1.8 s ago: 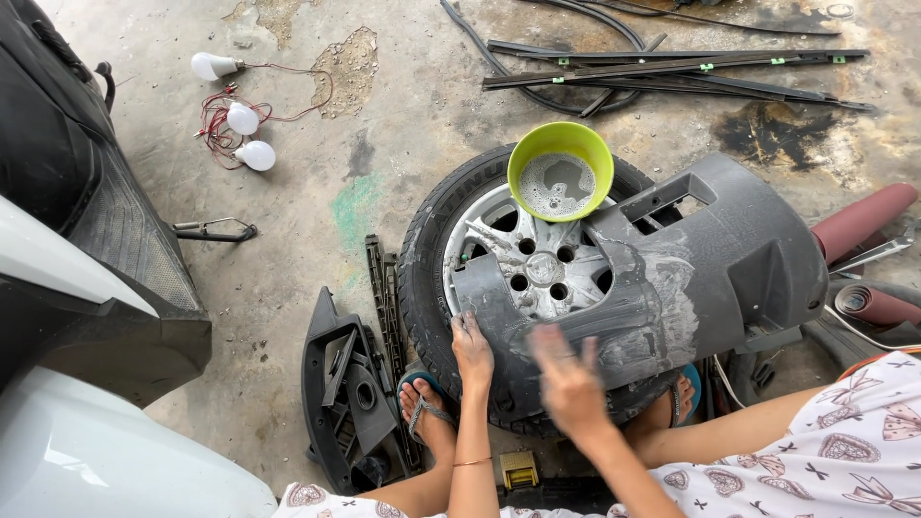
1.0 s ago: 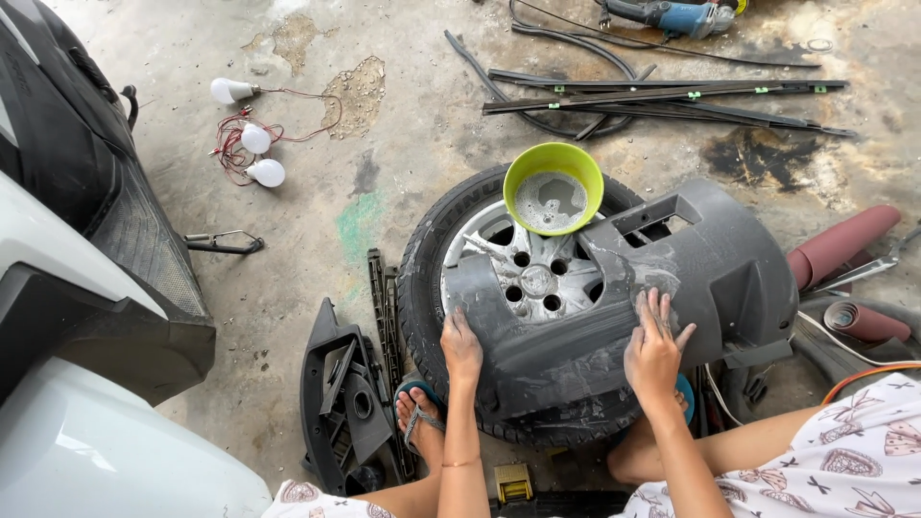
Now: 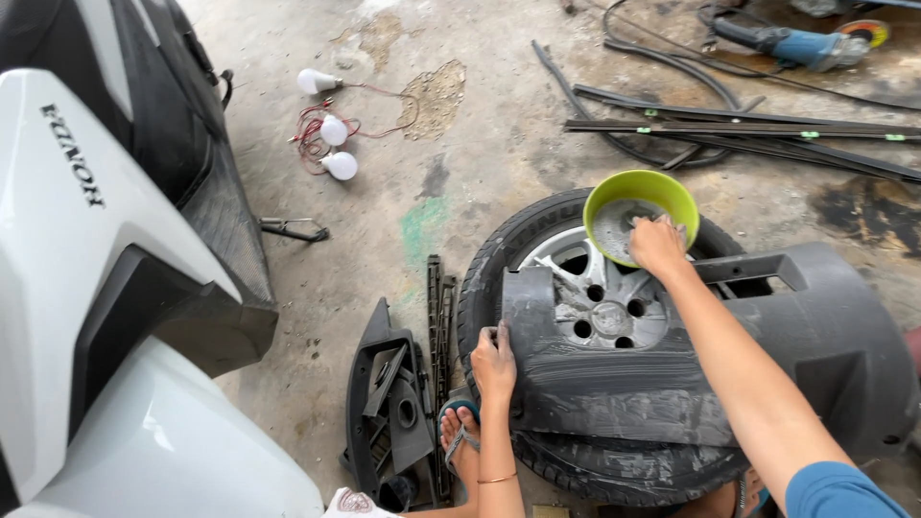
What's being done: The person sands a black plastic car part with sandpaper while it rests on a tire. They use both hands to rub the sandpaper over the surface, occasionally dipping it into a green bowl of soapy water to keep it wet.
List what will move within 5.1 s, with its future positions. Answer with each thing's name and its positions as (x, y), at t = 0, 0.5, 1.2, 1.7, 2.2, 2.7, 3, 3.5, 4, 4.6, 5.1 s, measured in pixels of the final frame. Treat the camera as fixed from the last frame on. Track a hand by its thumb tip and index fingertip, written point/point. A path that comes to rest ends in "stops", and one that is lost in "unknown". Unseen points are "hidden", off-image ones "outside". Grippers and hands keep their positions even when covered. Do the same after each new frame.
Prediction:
black plastic car panel: (712, 353) (697, 357) (692, 355) (696, 347) (695, 350) (686, 358) (703, 349) (707, 346) (694, 346) (686, 348) (698, 341)
small dark sandpaper piece: (643, 220) (565, 381) (524, 390) (513, 378) (509, 333) (507, 388) (505, 363) (505, 367) (507, 314) (498, 376) (510, 291)
left hand: (502, 325)/(504, 337) (505, 345)/(515, 349) (471, 352)/(514, 351) (463, 414)/(446, 411) (494, 383)/(503, 392) (492, 398)/(503, 410) (489, 421)/(465, 400) (470, 406)/(454, 403) (466, 408)/(448, 407) (494, 389)/(503, 397) (468, 401)/(454, 400)
right hand: (631, 227)/(636, 221) (585, 415)/(551, 379) (546, 416)/(513, 387) (521, 403)/(500, 388) (531, 353)/(514, 327) (529, 409)/(504, 389) (532, 380)/(505, 353) (527, 386)/(504, 363) (530, 333)/(510, 304) (535, 395)/(496, 367) (527, 307)/(517, 293)

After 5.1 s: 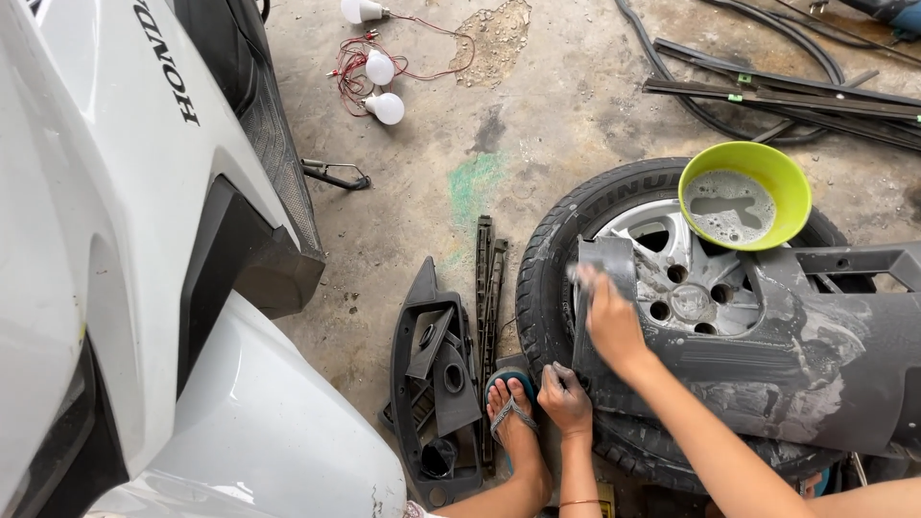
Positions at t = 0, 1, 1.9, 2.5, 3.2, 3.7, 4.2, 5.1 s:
black plastic car panel: (784, 345) (762, 352) (780, 351) (780, 356) (840, 367) (832, 362) (829, 363) (817, 362)
small dark sandpaper piece: (580, 275) (565, 274) (575, 353) (595, 319) (631, 372) (603, 353) (631, 369) (629, 386)
left hand: (516, 384)/(495, 381) (541, 383)/(550, 400) (512, 392)/(491, 388) (547, 371)/(560, 389) (617, 359)/(616, 352) (589, 380)/(619, 345) (625, 383)/(646, 359) (639, 402)/(643, 380)
right hand: (598, 294)/(588, 278) (571, 292)/(578, 290) (597, 374)/(575, 347) (610, 339)/(603, 309) (653, 363)/(651, 348) (675, 348)/(681, 330) (682, 350)/(680, 344) (678, 338)/(683, 341)

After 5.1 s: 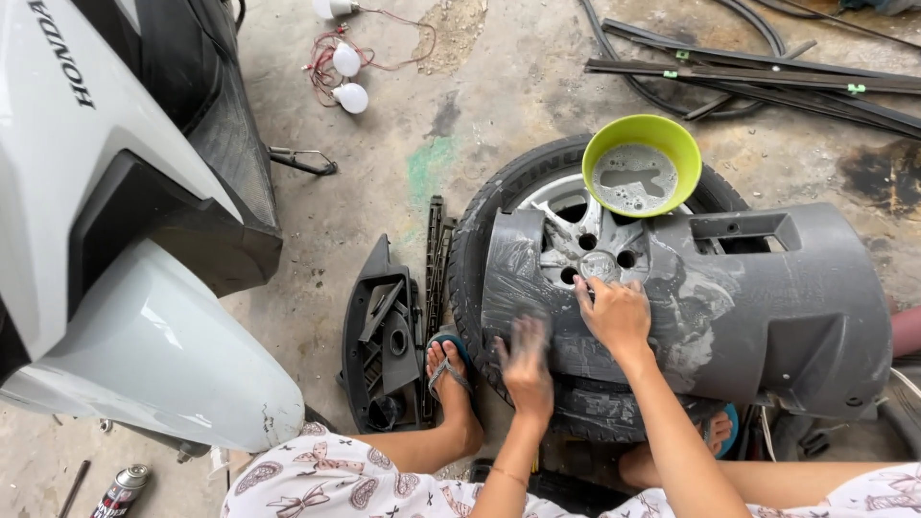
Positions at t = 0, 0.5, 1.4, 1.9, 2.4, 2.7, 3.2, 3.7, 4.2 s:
small dark sandpaper piece: (530, 328) (494, 317) (495, 307) (555, 310) (487, 264) (496, 272) (544, 311) (491, 307) (487, 321)
left hand: (538, 342)/(541, 322) (509, 333)/(504, 314) (506, 314)/(501, 294) (568, 325)/(569, 304) (496, 277)/(496, 256) (504, 286)/(506, 265) (551, 332)/(554, 308) (505, 327)/(494, 304) (498, 345)/(491, 318)

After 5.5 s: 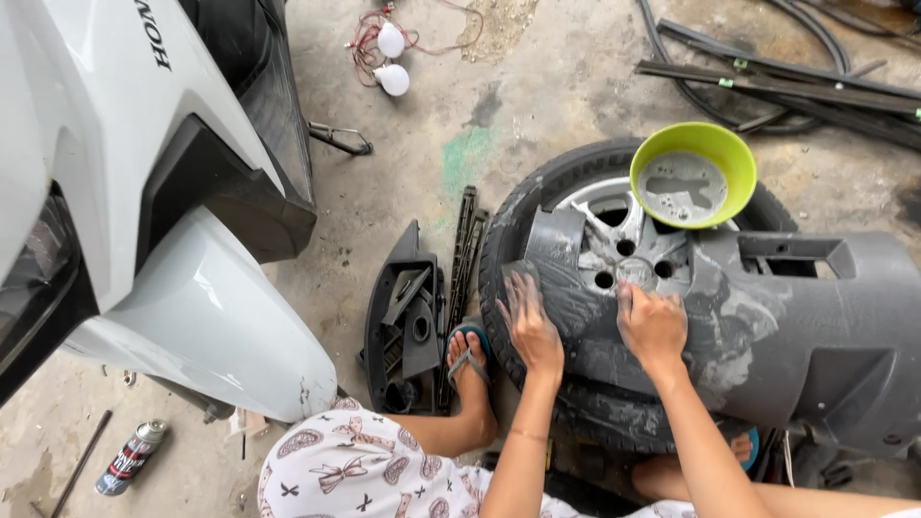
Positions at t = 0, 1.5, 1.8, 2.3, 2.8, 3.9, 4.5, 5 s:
small dark sandpaper piece: (521, 281) (553, 318) (537, 316) (566, 329) (604, 339) (571, 291) (608, 291) (622, 322)
left hand: (536, 297)/(526, 276) (543, 334)/(564, 307) (528, 334)/(545, 308) (561, 348)/(568, 328) (567, 334)/(576, 325) (514, 281)/(523, 298) stops
right hand: (622, 289)/(627, 297) (622, 292)/(623, 294) (624, 292)/(624, 296) (622, 292)/(623, 295) (612, 322)/(618, 308) (552, 306)/(555, 275) (589, 306)/(586, 282) (603, 339)/(611, 309)

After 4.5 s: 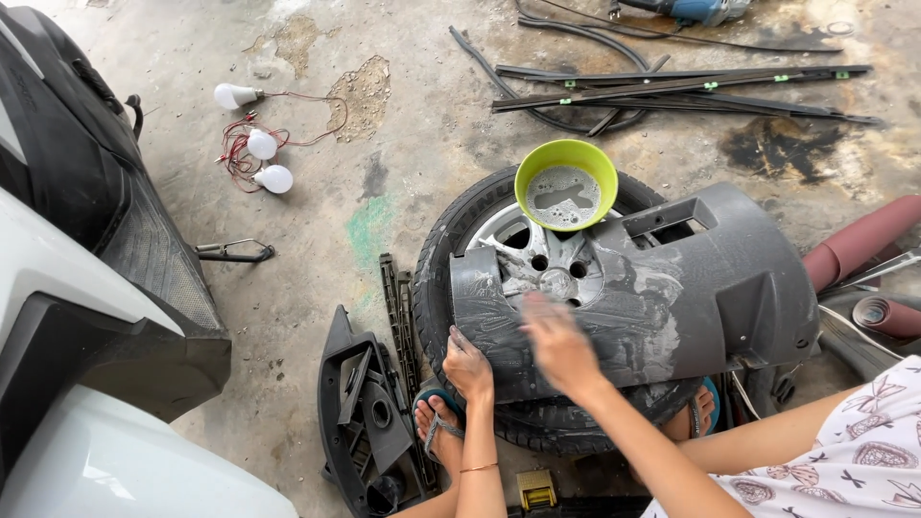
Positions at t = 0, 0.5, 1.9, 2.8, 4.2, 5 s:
black plastic car panel: (640, 295) (639, 297) (647, 320) (618, 333) (628, 339) (538, 251)
green bowl: (566, 184) (566, 184) (566, 184) (566, 184) (629, 181) (791, 169)
small dark sandpaper piece: (538, 308) (560, 332) (839, 277) (777, 250) (672, 187) (853, 177)
left hand: (453, 331)/(466, 345) (455, 330)/(469, 341) (456, 366)/(473, 391) (430, 383)/(441, 389) (625, 322)/(588, 352) (525, 233)/(516, 275)
right hand: (527, 328)/(516, 307) (551, 354)/(547, 325) (893, 292)/(865, 283) (823, 235)/(807, 262) (666, 198)/(666, 189) (839, 196)/(844, 179)

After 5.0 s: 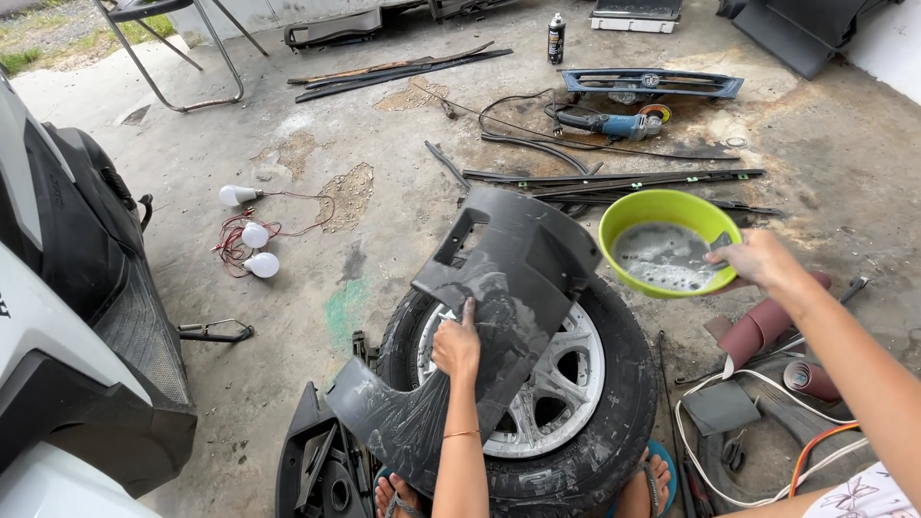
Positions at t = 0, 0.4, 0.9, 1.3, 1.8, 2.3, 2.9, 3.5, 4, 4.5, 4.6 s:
black plastic car panel: (482, 317) (464, 324) (462, 333) (466, 334) stops
green bowl: (669, 243) (608, 297) (572, 301) stops
small dark sandpaper piece: (719, 249) (645, 305) (606, 308) (607, 300) (551, 309) (482, 389) (475, 408) (482, 347) (471, 384) (452, 439) (460, 385)
left hand: (471, 301)/(466, 339) (446, 306)/(444, 334) (448, 329)/(443, 349) (448, 373)/(439, 383) (447, 374)/(438, 394) (446, 376)/(439, 391) stops
right hand: (711, 264)/(715, 251) (645, 309)/(652, 301) (603, 307)/(622, 294) (611, 296)/(617, 297) (537, 305)/(544, 301) (496, 412)/(471, 386) (490, 438)/(468, 402) (484, 361)/(471, 339) (482, 406)/(464, 374) (475, 455)/(446, 434) (476, 403)/(449, 380)

